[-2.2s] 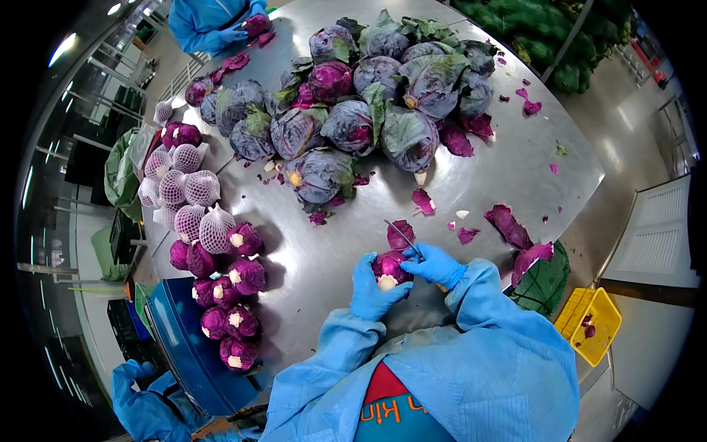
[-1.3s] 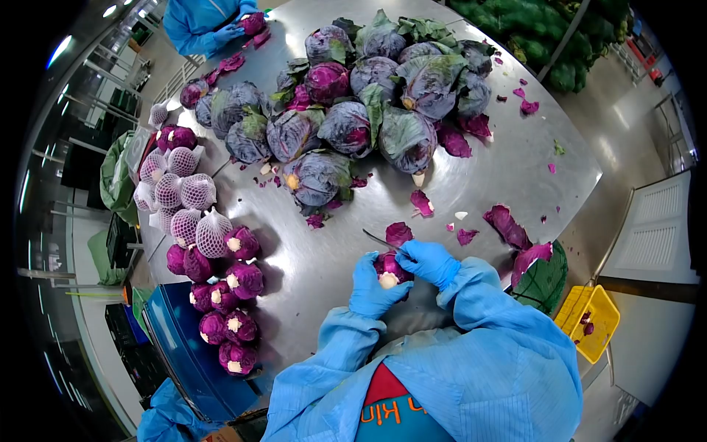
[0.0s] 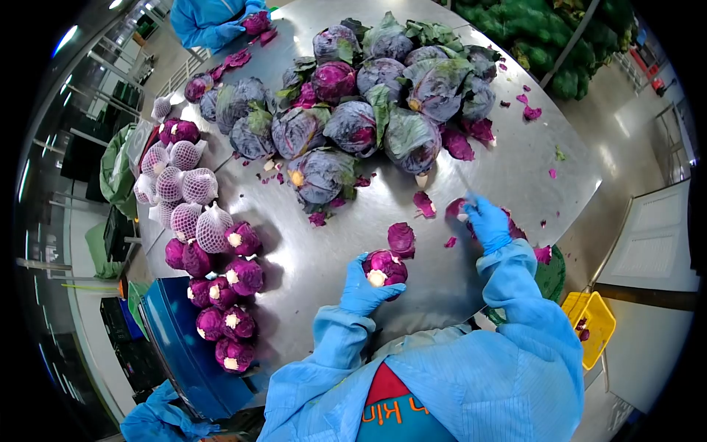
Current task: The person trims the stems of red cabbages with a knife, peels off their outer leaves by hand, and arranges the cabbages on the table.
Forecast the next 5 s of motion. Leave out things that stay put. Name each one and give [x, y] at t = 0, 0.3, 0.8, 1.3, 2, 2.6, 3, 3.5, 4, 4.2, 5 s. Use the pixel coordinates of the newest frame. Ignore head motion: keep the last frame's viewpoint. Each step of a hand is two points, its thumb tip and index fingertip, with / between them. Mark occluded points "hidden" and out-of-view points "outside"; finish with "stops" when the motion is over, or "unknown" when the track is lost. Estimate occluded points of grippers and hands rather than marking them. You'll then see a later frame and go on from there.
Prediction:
curved knife with wooden handle: [468, 197] [409, 246] [416, 237] [389, 262] [407, 263] [424, 239] [434, 224] [547, 266] [411, 271] [410, 268] [417, 260]
peeled red cabbage: [384, 271] [394, 271] [381, 278] [392, 287] [386, 286] [349, 289] [379, 283] [408, 276] [403, 271] stops
pile of loose purple cabbage leaves: [515, 239] [515, 239] [515, 239] [515, 239] [515, 239] [503, 231] [502, 230] [541, 230] stops
left hand: [403, 288]/[369, 256] [408, 286]/[376, 255] [396, 297]/[363, 263] [398, 309]/[374, 264] [399, 310]/[368, 264] [319, 295]/[342, 277] [392, 299]/[360, 262] [424, 298]/[391, 252] [419, 292]/[387, 251] [417, 291]/[386, 251] [423, 289]/[381, 255]
right hand: [464, 207]/[471, 195] [404, 262]/[408, 244] [423, 251]/[424, 245] [397, 285]/[388, 261] [404, 292]/[403, 281] [469, 229]/[469, 211] [420, 223]/[425, 208] [538, 256]/[546, 249] [418, 282]/[426, 289] [416, 276]/[425, 283] [412, 266]/[420, 258]

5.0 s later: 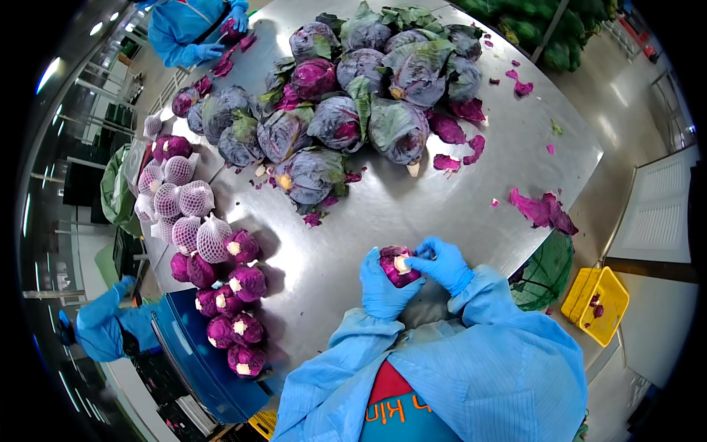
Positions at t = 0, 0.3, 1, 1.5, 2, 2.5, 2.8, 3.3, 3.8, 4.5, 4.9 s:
curved knife with wooden handle: [413, 253] [396, 240] [464, 202] [405, 250] [415, 258] [434, 227] [444, 208] [402, 260] hidden hidden [385, 237]
peeled red cabbage: [399, 266] [403, 268] [386, 280] [390, 274] [395, 268] [390, 273] [386, 285] [392, 281] [385, 284] [384, 283] [367, 303]
left hand: [421, 282]/[376, 250] [419, 280]/[381, 244] [403, 300]/[366, 258] [408, 296]/[372, 248] [410, 283]/[376, 243] [404, 291]/[374, 248] [398, 307]/[375, 263] [404, 302]/[382, 255] [393, 308]/[375, 261] [391, 308]/[355, 265] [371, 309]/[369, 301]
right hand: [407, 260]/[417, 251] [407, 266]/[401, 251] [467, 220]/[469, 201] [398, 280]/[404, 266] [415, 263]/[421, 255] [410, 269]/[411, 241] [439, 223]/[449, 196] [399, 272]/[399, 261] [408, 255]/[405, 234] [406, 247]/[397, 238] [391, 255]/[392, 256]

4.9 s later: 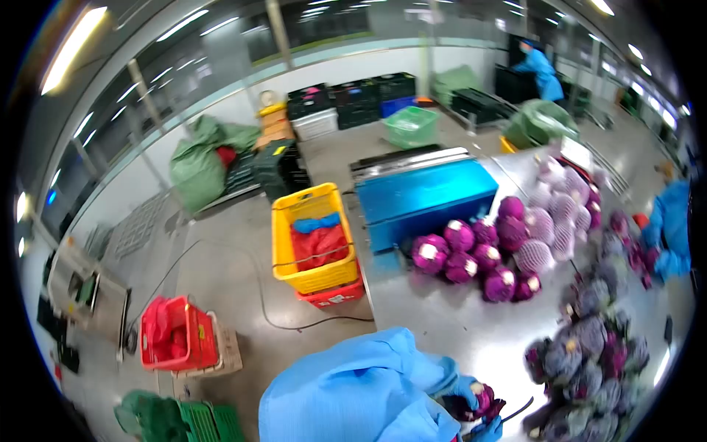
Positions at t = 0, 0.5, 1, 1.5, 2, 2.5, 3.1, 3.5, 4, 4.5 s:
curved knife with wooden handle: [510, 415] outside [510, 413] [505, 424] outside outside [515, 441] [513, 441] [506, 424] [487, 422]
peeled red cabbage: [479, 401] [490, 398] [510, 399] [506, 405] [518, 398] [524, 412] [507, 411] [499, 410] [531, 318] [572, 264]
left hand: [476, 405]/[477, 402] [482, 385]/[489, 393] [507, 401]/[509, 396] [499, 411]/[506, 397] [518, 380]/[524, 392] [494, 429]/[543, 389] [497, 408]/[517, 385] [490, 405]/[512, 379] [520, 338]/[537, 298] [560, 276]/[584, 255]
right hand: [495, 418]/[492, 417] outside [496, 414]/[513, 415] [491, 423]/[511, 420] outside [505, 439]/[506, 430] [502, 433]/[519, 425] [490, 436]/[519, 419] [501, 416]/[506, 410] [483, 416]/[486, 412]

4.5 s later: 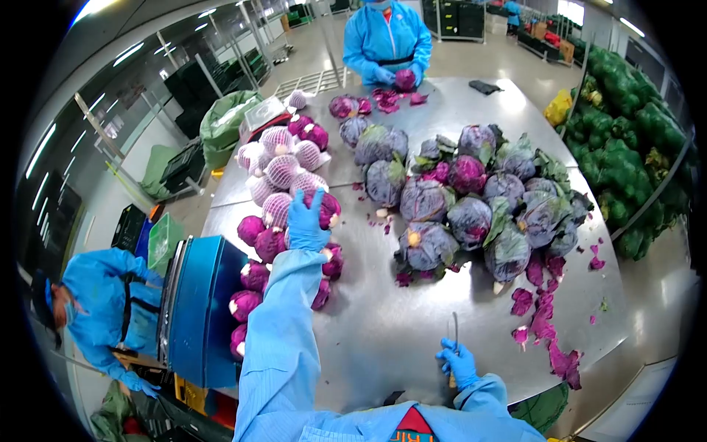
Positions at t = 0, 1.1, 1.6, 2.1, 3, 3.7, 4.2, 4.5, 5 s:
curved knife with wooden handle: [455, 346] [474, 320] [474, 318] [484, 297] [509, 309] [512, 303] stops
red cabbage with green outer leaves: [386, 181] [386, 181] [376, 181] [408, 219] [477, 319] [478, 318] [476, 311] [477, 314] [482, 318]
small purple leaf scraps: hidden hidden hidden [388, 175] [388, 175] [396, 195] [396, 226] [394, 247] [447, 319]
left hand: [329, 227]/[321, 190] [390, 176]/[358, 164] [366, 178]/[366, 174] [368, 230]/[381, 210] [380, 181]/[352, 184] [392, 204]/[393, 195] [399, 202]/[395, 182] [393, 235]/[397, 223] [448, 340]/[448, 327]
right hand: [445, 350]/[444, 343] [465, 323]/[461, 317] [465, 322]/[461, 316] [475, 298]/[469, 291] [493, 321]/[499, 305] [494, 319]/[500, 307] [494, 309]/[496, 300] [494, 314]/[497, 301] [496, 309]/[494, 296]

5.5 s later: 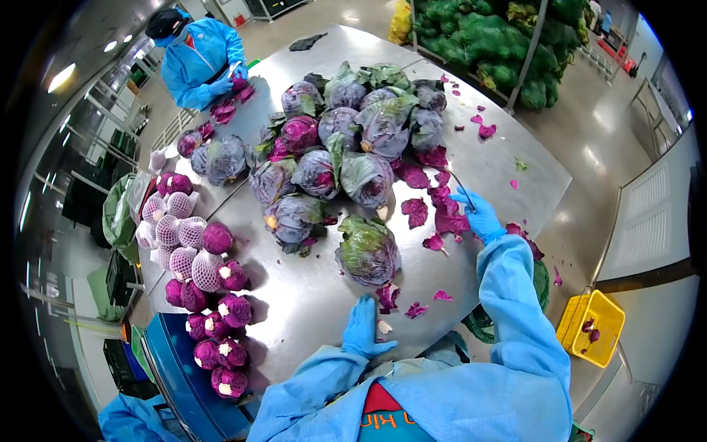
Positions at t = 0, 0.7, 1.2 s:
curved knife with wooden handle: [466, 196] [548, 274] [433, 255]
pile of loose purple cabbage leaves: [486, 228] [518, 301] hidden
left hand: [394, 339]/[373, 300] [474, 276]/[475, 254] [352, 253]/[355, 240]
right hand: [463, 212]/[452, 194] [541, 289]/[531, 280] [419, 258]/[419, 248]

